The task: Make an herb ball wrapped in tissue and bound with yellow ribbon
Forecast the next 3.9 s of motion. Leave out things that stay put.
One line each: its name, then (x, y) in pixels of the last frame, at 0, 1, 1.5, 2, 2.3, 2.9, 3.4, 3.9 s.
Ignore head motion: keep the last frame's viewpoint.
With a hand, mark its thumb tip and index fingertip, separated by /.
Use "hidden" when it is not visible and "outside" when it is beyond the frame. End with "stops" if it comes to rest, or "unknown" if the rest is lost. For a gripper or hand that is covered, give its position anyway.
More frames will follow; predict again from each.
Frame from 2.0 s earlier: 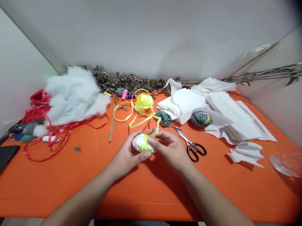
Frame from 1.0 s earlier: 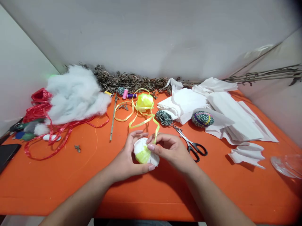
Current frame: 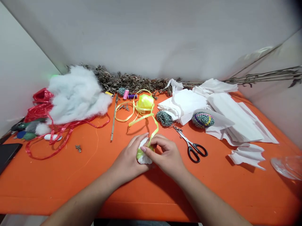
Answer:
white tissue-wrapped herb ball: (145, 151) (145, 150) (143, 147) (142, 147) (143, 147) (142, 146) stops
left hand: (151, 162)/(149, 136) (147, 146)/(146, 140) (145, 144)/(147, 146) (144, 143)/(144, 144) (144, 143)/(145, 145) (143, 143)/(144, 143) (146, 146)/(147, 140) (146, 145)/(146, 141)
right hand: (143, 146)/(146, 149) (150, 141)/(151, 139) (146, 145)/(149, 145) (145, 142)/(147, 145) (147, 142)/(145, 142) (146, 142)/(145, 141) (150, 138)/(148, 137) (146, 142)/(147, 143)

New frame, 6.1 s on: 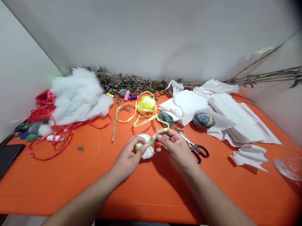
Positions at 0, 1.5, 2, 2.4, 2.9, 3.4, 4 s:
white tissue-wrapped herb ball: hidden (150, 151) (152, 152) (147, 152) (148, 161) (147, 156) (146, 156)
roll of yellow ribbon: (147, 104) (147, 104) (147, 104) (147, 104) (148, 106) (149, 110) (149, 110)
right hand: (156, 136)/(157, 134) (156, 134)/(156, 135) (158, 137)/(158, 137) (147, 145)/(147, 144) (157, 138)/(153, 136) (152, 146)/(150, 140) (154, 143)/(152, 139)

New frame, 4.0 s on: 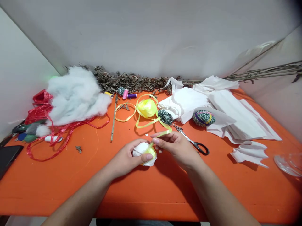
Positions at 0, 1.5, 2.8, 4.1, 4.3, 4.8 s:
white tissue-wrapped herb ball: (145, 154) (147, 155) (146, 155) (144, 154) (145, 155) (147, 163)
left hand: (154, 155)/(153, 147) (157, 163)/(154, 146) (154, 161)/(152, 139) (152, 155)/(151, 143) (154, 157)/(153, 146) (156, 169)/(159, 158)
right hand: (152, 142)/(151, 137) (152, 143)/(150, 145) (149, 145)/(150, 144) (152, 145)/(153, 141) (155, 144)/(151, 134) (173, 125)/(167, 123)

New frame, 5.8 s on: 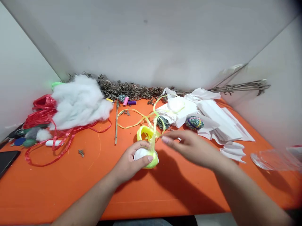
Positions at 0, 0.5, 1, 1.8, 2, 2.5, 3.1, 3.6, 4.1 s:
white tissue-wrapped herb ball: (147, 158) (146, 154) (149, 158) (152, 160) (153, 159) (150, 150) (149, 154) (149, 154) (149, 157)
left hand: (154, 157)/(150, 151) (152, 152)/(150, 151) (155, 158)/(153, 156) (158, 171)/(149, 135) (157, 171)/(149, 134) (156, 164)/(148, 137) (159, 165)/(154, 142) (159, 165)/(153, 144) (157, 158)/(154, 149)
right hand: (162, 137)/(164, 140) (155, 138)/(155, 142) (161, 136)/(159, 137) (159, 144)/(156, 144) (156, 145)/(154, 146) (158, 152)/(153, 147) (156, 146)/(154, 148) (155, 145)/(154, 145) (156, 143)/(153, 138)

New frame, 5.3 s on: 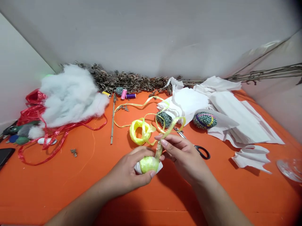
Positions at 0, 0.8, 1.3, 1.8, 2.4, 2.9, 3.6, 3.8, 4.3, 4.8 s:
white tissue-wrapped herb ball: (148, 165) (148, 166) (147, 166) (146, 157) (145, 160) (143, 159) (145, 157) (145, 156) (151, 165) (153, 166)
left hand: (154, 173)/(158, 159) (160, 183)/(154, 150) (157, 182)/(154, 156) (153, 175)/(142, 136) (152, 169)/(149, 143) (149, 161)/(146, 144) (152, 160)/(147, 143) (153, 161)/(148, 143) (157, 179)/(154, 151) (157, 178)/(155, 149)
right hand: (161, 141)/(157, 137) (155, 151)/(152, 149) (153, 151)/(153, 147) (151, 152)/(149, 150) (151, 155)/(150, 154) (152, 153)/(153, 156) (157, 148)/(156, 145) (161, 143)/(160, 144) (164, 141)/(163, 141) (160, 144)/(159, 140)

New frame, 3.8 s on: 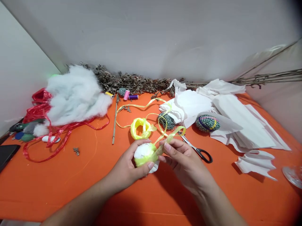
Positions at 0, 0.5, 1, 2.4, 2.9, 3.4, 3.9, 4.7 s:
white tissue-wrapped herb ball: (146, 158) (152, 166) (154, 167) (147, 164) (147, 163) (151, 168) (150, 169) (148, 166)
left hand: (155, 163)/(149, 144) (159, 180)/(155, 153) (158, 180)/(156, 151) (157, 169)/(155, 156) (156, 171)/(153, 153) (160, 183)/(156, 152) (159, 179)/(147, 140) (161, 185)/(153, 146)
right hand: (163, 145)/(162, 145) (166, 143)/(165, 143) (162, 145)/(162, 142) (150, 159)/(148, 159) (154, 155)/(154, 156) (153, 157)/(154, 155) (148, 155)/(149, 154) (151, 160)/(151, 159)

